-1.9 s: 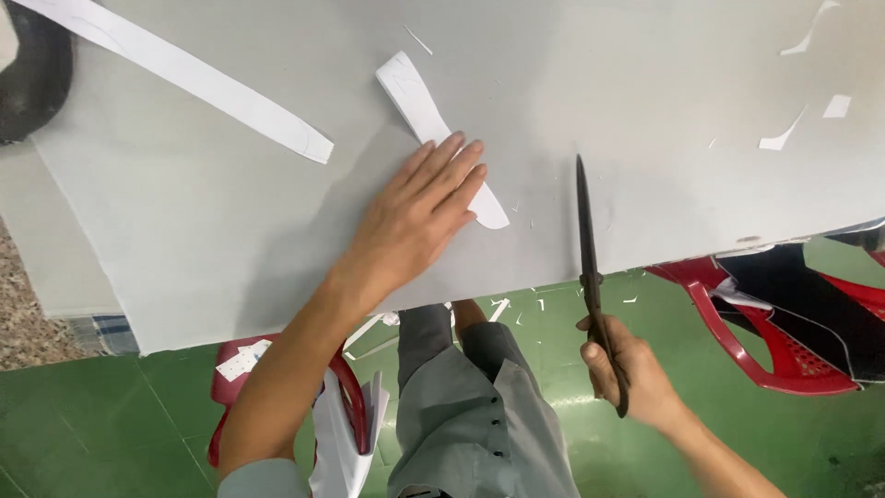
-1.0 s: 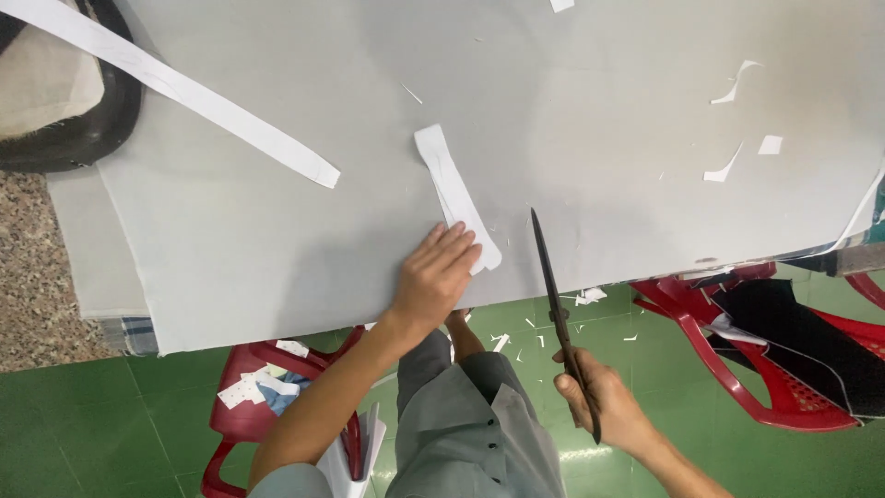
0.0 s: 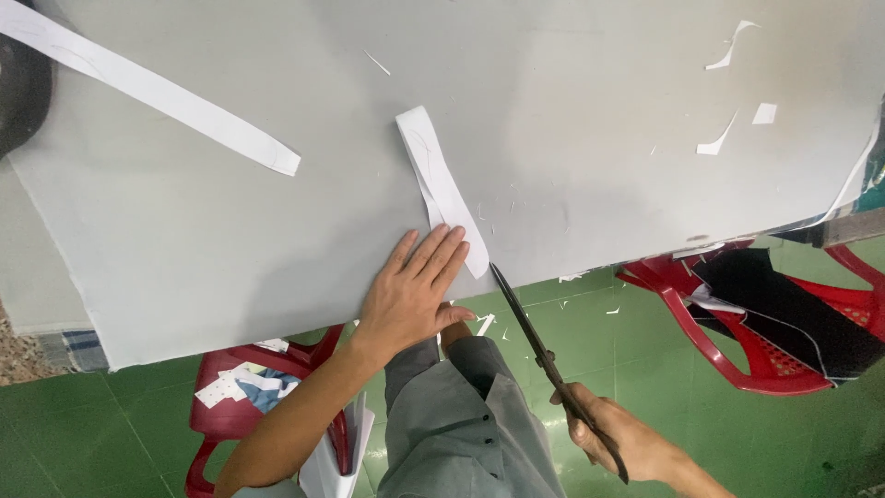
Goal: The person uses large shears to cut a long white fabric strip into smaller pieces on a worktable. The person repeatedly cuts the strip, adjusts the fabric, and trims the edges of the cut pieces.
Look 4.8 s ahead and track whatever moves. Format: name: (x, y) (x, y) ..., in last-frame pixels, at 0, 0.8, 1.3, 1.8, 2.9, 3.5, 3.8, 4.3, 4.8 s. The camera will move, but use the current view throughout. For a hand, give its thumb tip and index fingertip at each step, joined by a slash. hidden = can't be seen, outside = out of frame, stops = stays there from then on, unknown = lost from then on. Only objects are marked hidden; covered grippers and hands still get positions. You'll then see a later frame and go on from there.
large dark metal shears: (546, 361) (525, 336) (526, 336) (598, 288) outside (818, 167) (821, 107) (678, 180) (688, 191)
folded white fabric strip: (441, 190) (442, 186) (440, 187) (462, 219) hidden hidden hidden hidden hidden
long white fabric strip: (147, 87) (147, 87) (147, 87) (147, 87) (147, 87) (147, 87) (147, 87) outside hidden
left hand: (480, 317)/(467, 241) (479, 319)/(467, 241) (479, 318)/(467, 241) (470, 187)/(450, 187) (632, 19)/outside (521, 73)/(494, 1) (691, 377)/(692, 352) (291, 181)/(272, 145) (581, 336)/(558, 307)
right hand: (571, 427)/(549, 410) (532, 396)/(526, 387) (533, 395)/(532, 391) (584, 353)/(570, 338) (851, 252)/(837, 235) (774, 238)/(776, 219) (765, 185)/(749, 170) (620, 274)/(637, 235) (597, 315)/(641, 260)

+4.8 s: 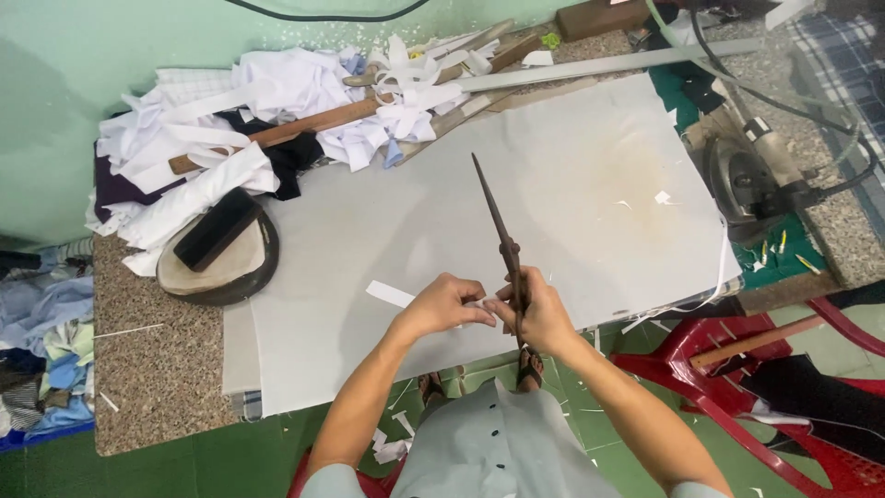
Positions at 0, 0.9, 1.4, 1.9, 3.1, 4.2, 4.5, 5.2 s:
large dark metal shears: (509, 249) (538, 230) (471, 312) (469, 313) (470, 306) stops
long white fabric strip: (408, 299) (401, 276) (382, 266) (389, 266) (393, 261) (389, 273) stops
left hand: (489, 321)/(480, 312) (441, 272)/(441, 270) (405, 258)/(404, 259) (412, 259)/(408, 266) (413, 254)/(411, 258) (417, 257)/(419, 260) stops
right hand: (489, 305)/(507, 282) (506, 302)/(513, 270) (495, 375)/(463, 342) (488, 378)/(467, 349) (476, 363)/(469, 347) (465, 378)/(460, 333) (465, 372)/(463, 338) (465, 364)/(470, 343)

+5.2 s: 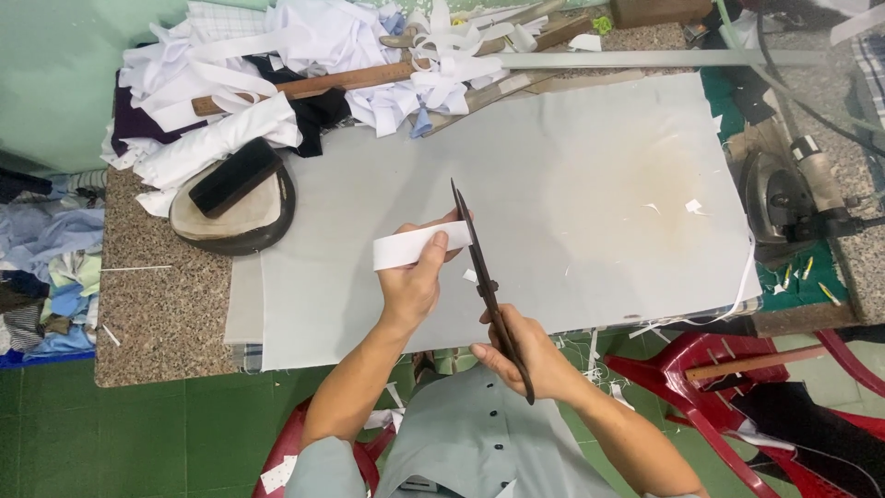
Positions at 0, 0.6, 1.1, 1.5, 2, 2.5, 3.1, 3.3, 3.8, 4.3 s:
left hand: (446, 234)/(446, 235) (443, 239)/(445, 238) (446, 241)/(448, 239) (445, 241)/(446, 238) (446, 241)/(445, 238) (448, 239)/(447, 239) (438, 243)/(437, 242) (435, 244)/(434, 244) (448, 239)/(440, 247) (444, 244)/(434, 253)
right hand: (475, 349)/(482, 328) (477, 350)/(483, 333) (477, 352)/(483, 335) (480, 349)/(484, 337) (482, 350)/(488, 338) (486, 349)/(493, 335) (491, 350)/(497, 339) (493, 351)/(496, 339) (495, 348)/(499, 337) (498, 350)/(504, 339)

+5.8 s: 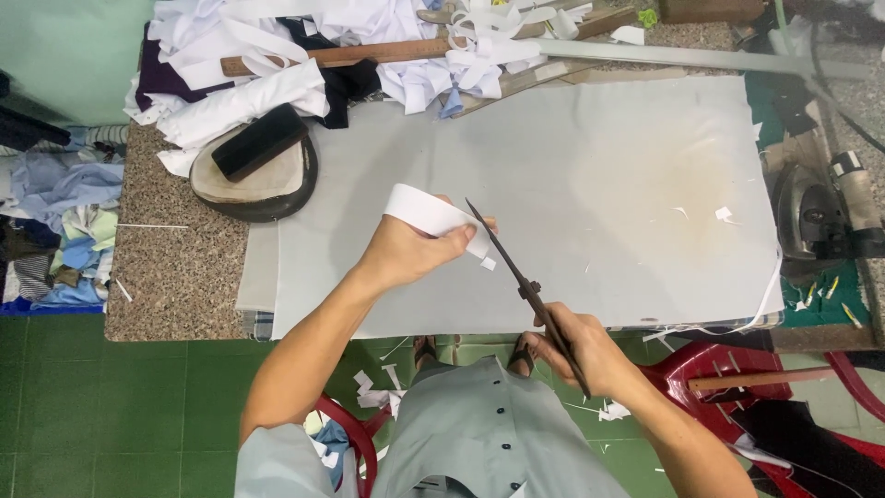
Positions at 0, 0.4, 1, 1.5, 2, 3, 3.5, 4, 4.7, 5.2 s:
large dark metal shears: (528, 290) (528, 292) (526, 294) (525, 294) (580, 227) (590, 221) (581, 202) (515, 278) stops
long white fabric strip: (431, 214) (431, 212) (430, 211) (427, 211) (472, 230) (492, 263) (515, 294) (495, 235) (489, 215) (487, 217)
left hand: (480, 230)/(464, 241) (473, 236)/(458, 244) (469, 240)/(452, 248) (466, 244)/(451, 248) (499, 239)/(503, 248) (502, 274)/(486, 226) (511, 293)/(509, 295) (487, 219)/(496, 245) (485, 196)/(490, 211) (483, 199)/(488, 216)
right hand: (530, 346)/(538, 335) (531, 347)/(539, 336) (533, 345)/(540, 334) (531, 346)/(536, 337) (542, 288)/(558, 269) (536, 284)/(557, 267) (538, 277)/(553, 242) (510, 358)/(494, 323) (501, 343)/(500, 323) (497, 340)/(501, 321)

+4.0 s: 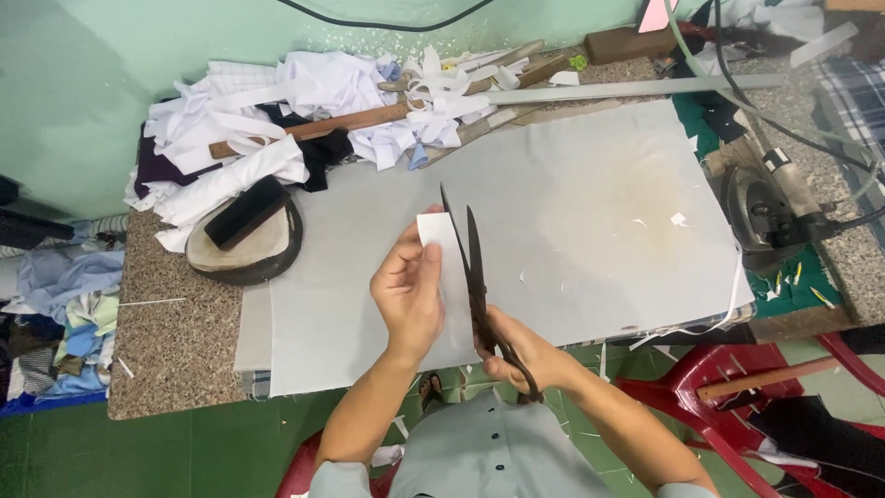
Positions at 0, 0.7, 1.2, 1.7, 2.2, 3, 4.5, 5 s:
left hand: (432, 240)/(444, 261) (433, 223)/(439, 235) (433, 226)/(440, 240) (437, 223)/(443, 236) (425, 237)/(432, 246) (441, 243)/(448, 257) stops

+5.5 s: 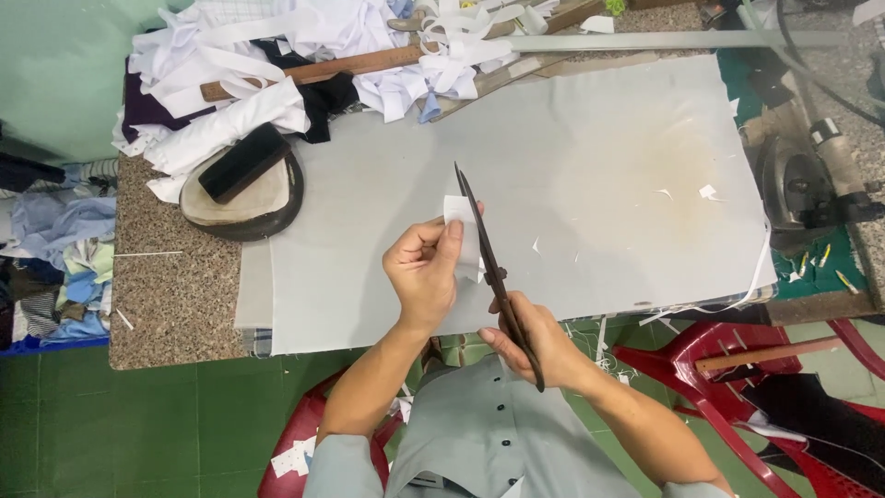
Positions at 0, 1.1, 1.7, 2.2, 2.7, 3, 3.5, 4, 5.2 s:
long white fabric strip: (463, 232) (467, 238) (468, 237) (468, 236) (464, 237) (463, 238) (464, 241) (461, 247) (449, 249)
left hand: (467, 215)/(470, 225) (463, 230)/(464, 236) (470, 225)/(471, 229) (466, 228)/(465, 232) (463, 229)/(461, 234) (463, 230)/(461, 235) (461, 233)/(457, 237) (459, 235)/(456, 239) (450, 237)/(450, 236)

